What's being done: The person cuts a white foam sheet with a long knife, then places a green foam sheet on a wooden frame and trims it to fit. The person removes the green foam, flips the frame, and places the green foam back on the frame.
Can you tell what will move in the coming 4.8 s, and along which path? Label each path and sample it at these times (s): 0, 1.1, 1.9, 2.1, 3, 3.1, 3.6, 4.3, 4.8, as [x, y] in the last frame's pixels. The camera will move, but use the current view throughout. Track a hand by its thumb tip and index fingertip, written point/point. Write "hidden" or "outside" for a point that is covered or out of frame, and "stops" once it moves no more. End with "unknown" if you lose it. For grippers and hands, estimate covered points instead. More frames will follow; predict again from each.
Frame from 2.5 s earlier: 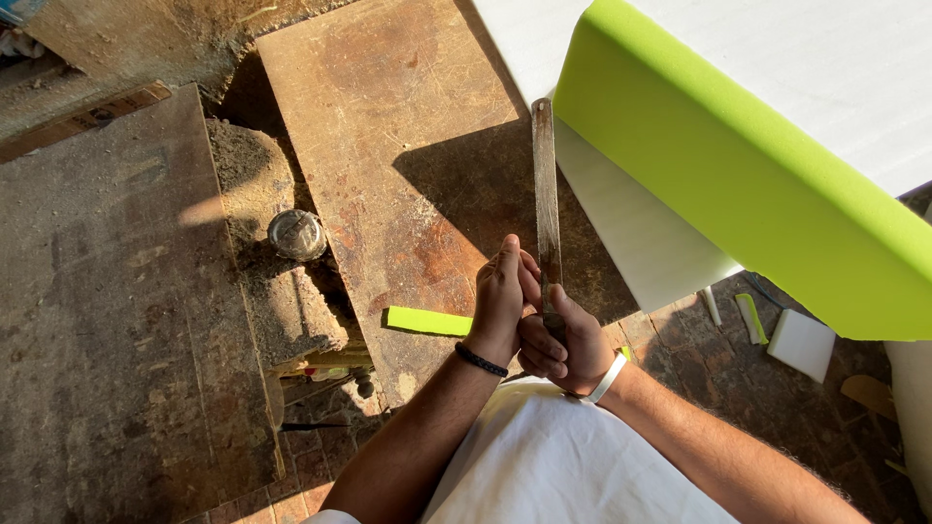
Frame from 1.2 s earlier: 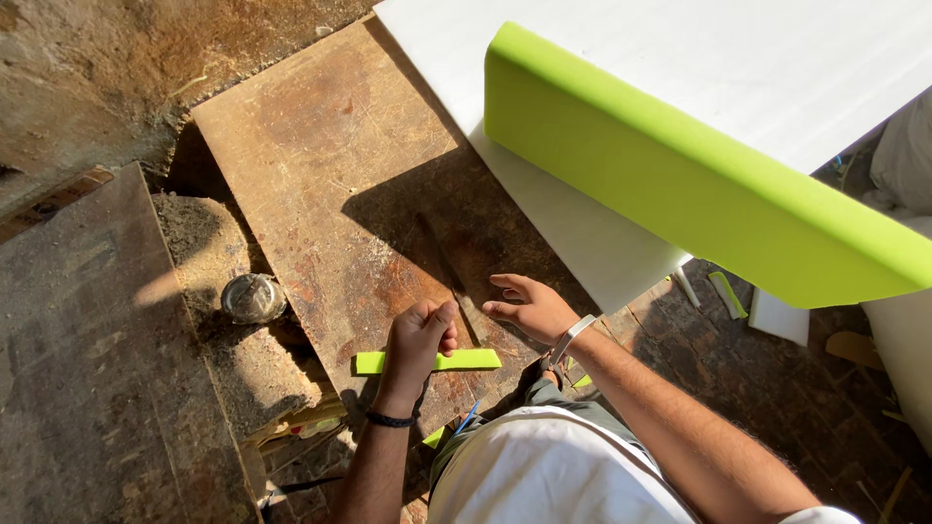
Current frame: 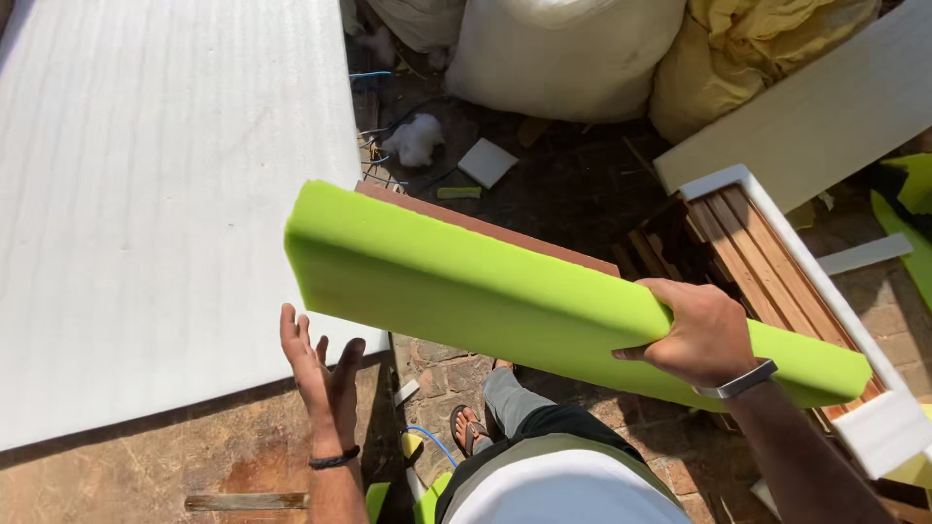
green foam-covered panel: [553, 303] [834, 329] [816, 292] [816, 292] [761, 319] [754, 317] [793, 317] [767, 325] [817, 305]
left hand: [358, 337]/[288, 308] [632, 239]/[602, 235] [627, 215]/[594, 211] [626, 213]/[593, 211] [588, 202]/[557, 193] [587, 201]/[555, 191] [660, 245]/[659, 220] [720, 308]/[690, 298] [716, 294]/[693, 281]
right hand: [611, 353]/[625, 296] [741, 393]/[740, 373] [742, 339]/[740, 326] [735, 339]/[751, 328] [746, 429]/[740, 456] [736, 428]/[730, 456] [741, 434]/[749, 469] [755, 437]/[784, 464] [742, 346]/[752, 341]

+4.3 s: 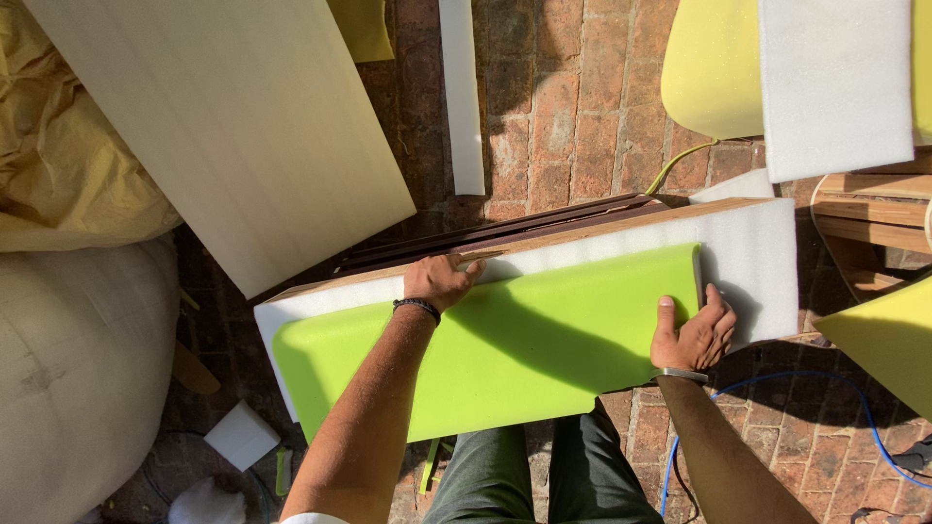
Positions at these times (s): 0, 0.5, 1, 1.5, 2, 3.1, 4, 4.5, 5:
green foam-covered panel: [492, 344] [478, 356] [464, 336] [448, 346] [466, 345] [461, 326] [382, 292] [371, 297] [363, 304]
left hand: [483, 261]/[462, 268] [461, 263]/[441, 256] [404, 316]/[381, 287] [414, 301]/[404, 289] [430, 307]/[414, 292] [431, 337]/[368, 310] [409, 348]/[324, 295] [288, 389]/[282, 376] [304, 350]/[333, 327]
right hand: [662, 300]/[715, 283] [532, 299]/[534, 275] [527, 290]/[529, 263] [441, 318]/[444, 283] [452, 326]/[454, 282] [451, 301]/[458, 256] [354, 270]/[350, 217] [275, 244]/[278, 186] [272, 227]/[292, 184]

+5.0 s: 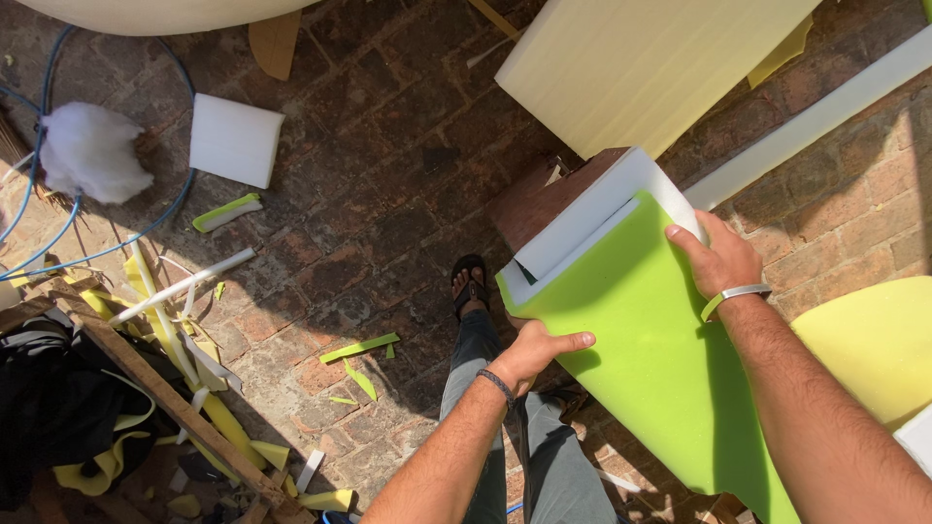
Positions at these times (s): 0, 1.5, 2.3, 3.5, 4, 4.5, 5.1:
green foam-covered panel: [684, 364] [671, 340] [558, 361] [563, 343] [585, 344] [578, 343] [564, 343]
left hand: [588, 336]/[582, 325] [561, 305]/[509, 253] [594, 429]/[616, 366] [596, 416]/[608, 321] [602, 421]/[621, 326] [649, 416]/[698, 335] [649, 418]/[696, 339]
right hand: [672, 227]/[698, 208] [654, 195]/[692, 165] [606, 494]/[611, 481] [601, 427]/[595, 421] [611, 465]/[602, 438] [583, 439]/[585, 427] [569, 425]/[559, 431]

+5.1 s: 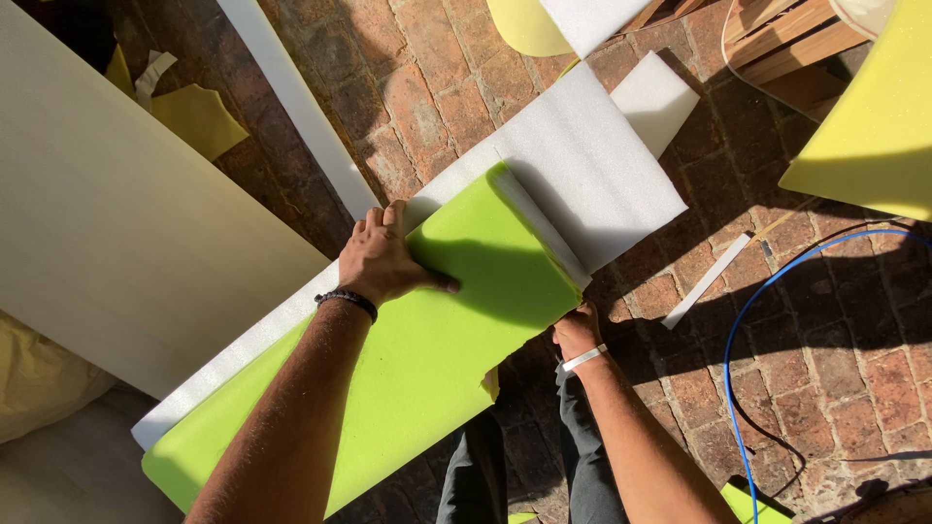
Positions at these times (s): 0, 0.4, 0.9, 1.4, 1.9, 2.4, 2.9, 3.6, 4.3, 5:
green foam-covered panel: [376, 354] [373, 353] [392, 367] [444, 346] [451, 353] [453, 350] [458, 354] [458, 349] [467, 319] [463, 317]
left hand: [458, 294]/[398, 200] [454, 295]/[400, 203] [486, 324]/[436, 278] [532, 312]/[422, 260] [547, 322]/[438, 268] [547, 318]/[439, 263] [549, 317]/[443, 265] [545, 309]/[436, 262] [511, 312]/[441, 248] [337, 450]/[338, 456]
right hand: [545, 299]/[549, 312] [546, 303]/[545, 312] [581, 315]/[571, 303] [627, 285]/[634, 286] [598, 159]/[580, 155] [597, 167]/[576, 163] [593, 171]/[555, 166] [587, 225]/[635, 158] [582, 316]/[597, 284] [556, 319]/[568, 301]

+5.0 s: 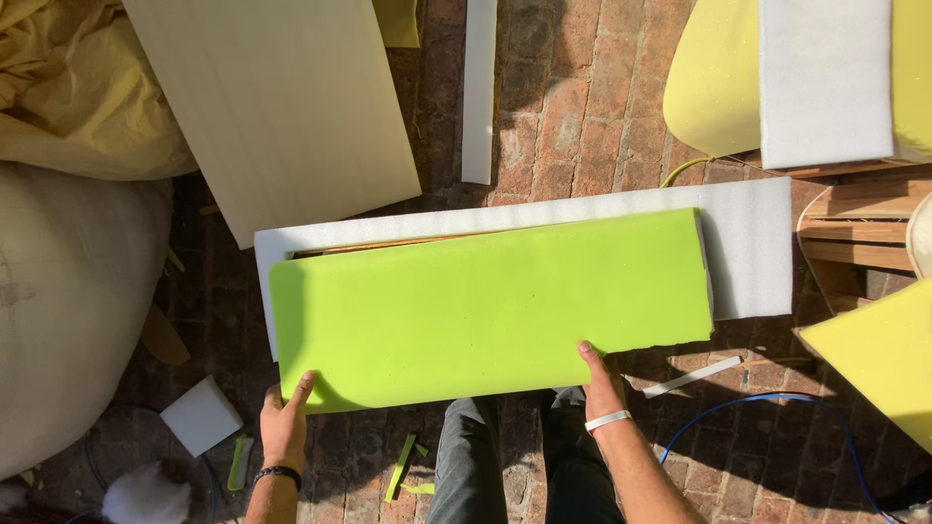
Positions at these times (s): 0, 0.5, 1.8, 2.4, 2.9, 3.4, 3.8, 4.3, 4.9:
green foam-covered panel: [492, 309] [531, 390] outside outside outside outside outside outside hidden
left hand: [309, 375]/[294, 385] [295, 402]/[302, 402] outside outside outside outside outside outside outside
right hand: [581, 344]/[582, 338] [653, 443]/[635, 430] outside outside outside outside outside outside outside

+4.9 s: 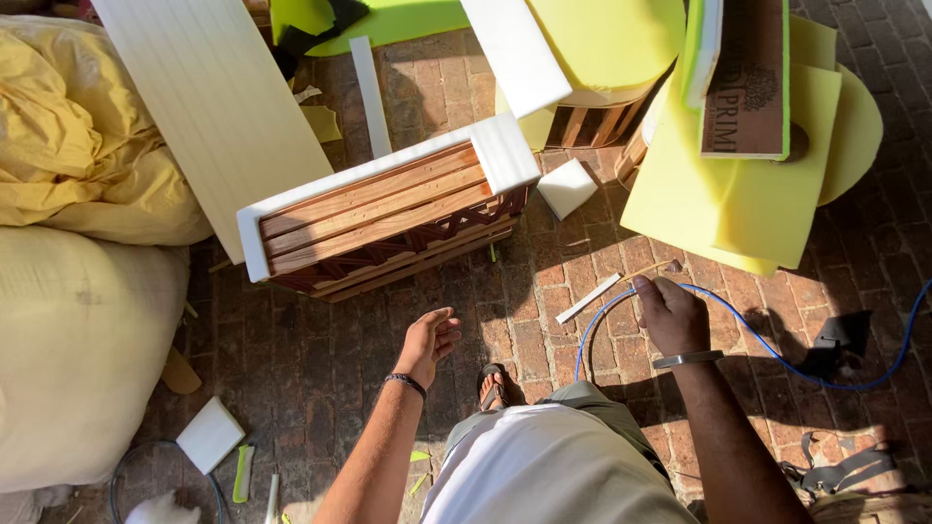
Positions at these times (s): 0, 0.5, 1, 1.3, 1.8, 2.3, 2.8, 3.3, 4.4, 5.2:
left hand: [446, 309]/[452, 313] [449, 224]/[456, 229] [454, 178]/[461, 183] [449, 140]/[456, 144] [425, 126]/[433, 131] [421, 58]/[430, 64] [379, 19]/[388, 22] [314, 9]/[323, 15] [251, 24]/[262, 28] outside
right hand: [639, 278]/[644, 304] [628, 155]/[632, 183] [638, 112]/[639, 130] [637, 102]/[649, 124] [601, 31]/[593, 40] outside outside outside outside outside

